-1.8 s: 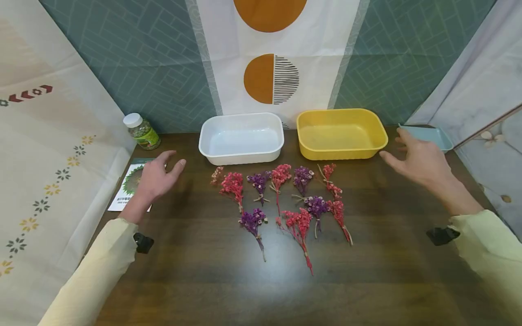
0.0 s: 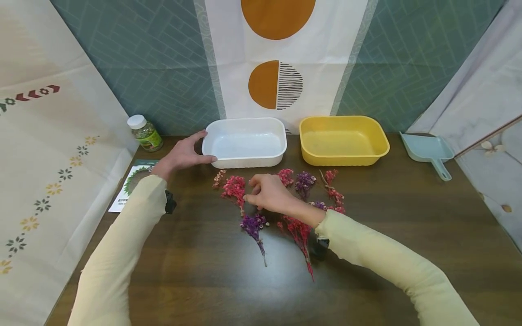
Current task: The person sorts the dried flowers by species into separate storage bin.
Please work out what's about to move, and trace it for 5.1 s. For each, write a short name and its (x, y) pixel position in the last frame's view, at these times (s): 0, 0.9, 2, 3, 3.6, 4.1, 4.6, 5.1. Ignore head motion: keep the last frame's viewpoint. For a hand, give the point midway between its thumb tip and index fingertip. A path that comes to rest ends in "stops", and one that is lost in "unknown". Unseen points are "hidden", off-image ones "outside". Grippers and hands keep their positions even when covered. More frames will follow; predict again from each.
red dried flower sprig with pale offshoot: (235, 189) (234, 189) (228, 185) (238, 158) (242, 141) (240, 133) (239, 137) (235, 142)
right hand: (245, 193) (235, 195) (234, 189) (242, 164) (248, 147) (246, 137) (245, 139) (243, 142)

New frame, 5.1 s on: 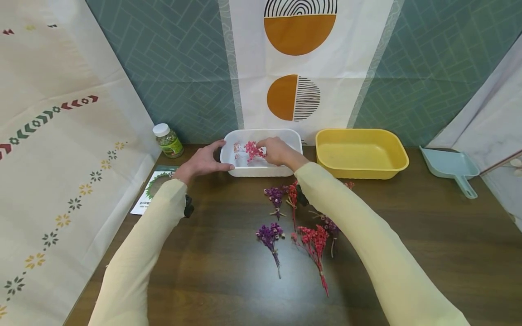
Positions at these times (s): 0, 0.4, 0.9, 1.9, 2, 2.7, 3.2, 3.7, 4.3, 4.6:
red dried flower sprig: (293, 193) (293, 193) (293, 193) (296, 191) (296, 191) (293, 192) (293, 191) (297, 185) (297, 180) (297, 175)
right hand: (260, 151) (261, 153) (273, 147) (292, 190) (291, 190) (290, 192) (291, 191) (293, 185) (291, 179) (291, 174)

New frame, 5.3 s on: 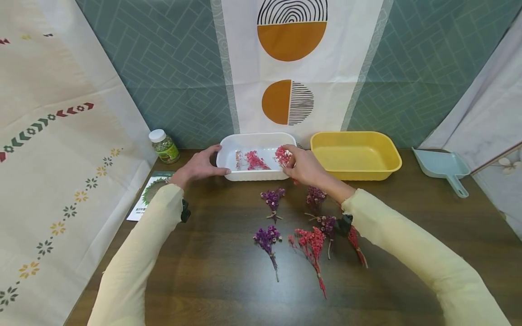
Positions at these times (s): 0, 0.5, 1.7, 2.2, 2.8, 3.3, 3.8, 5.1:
red dried flower sprig: (283, 157) (274, 148) (264, 145) (263, 148) (263, 155) stops
right hand: (280, 158) (272, 151) (264, 147) (263, 150) (264, 150) (271, 145) (290, 148) (345, 186)

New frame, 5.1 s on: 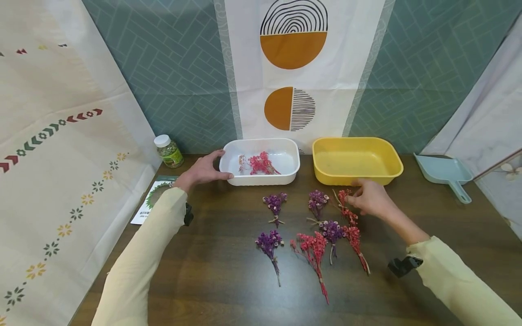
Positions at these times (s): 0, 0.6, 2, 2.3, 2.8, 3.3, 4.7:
small red dried flower sprig: (343, 197) (341, 195) (342, 191) (343, 190) (352, 187) (341, 181) (294, 150)
right hand: (347, 191) (341, 194) (340, 192) (341, 191) (348, 188) (338, 183) (291, 151)

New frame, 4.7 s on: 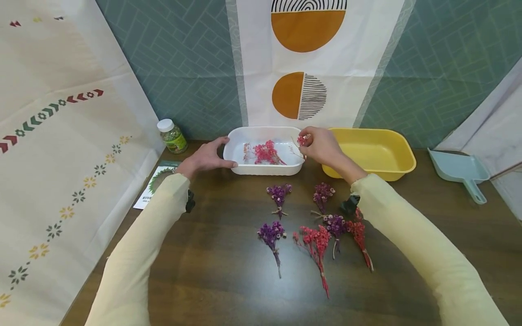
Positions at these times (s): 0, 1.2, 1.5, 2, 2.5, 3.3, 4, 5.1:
small red dried flower sprig: (302, 141) (288, 152) stops
right hand: (298, 143) (283, 141) (285, 139) (302, 163) (325, 200) (322, 249) (318, 253) (320, 254)

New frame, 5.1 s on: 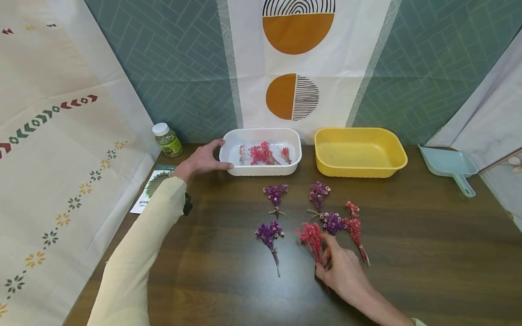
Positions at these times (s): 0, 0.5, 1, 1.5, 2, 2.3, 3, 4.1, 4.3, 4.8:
large red dried flower sprig: (312, 240) (312, 235) (310, 220) (299, 193) (288, 175) (280, 163) (263, 145) (248, 155) (247, 156) (259, 155)
right hand: (317, 251) (317, 246) (314, 230) (303, 203) (292, 180) (282, 168) (267, 150) (253, 155) (253, 155) (266, 148)

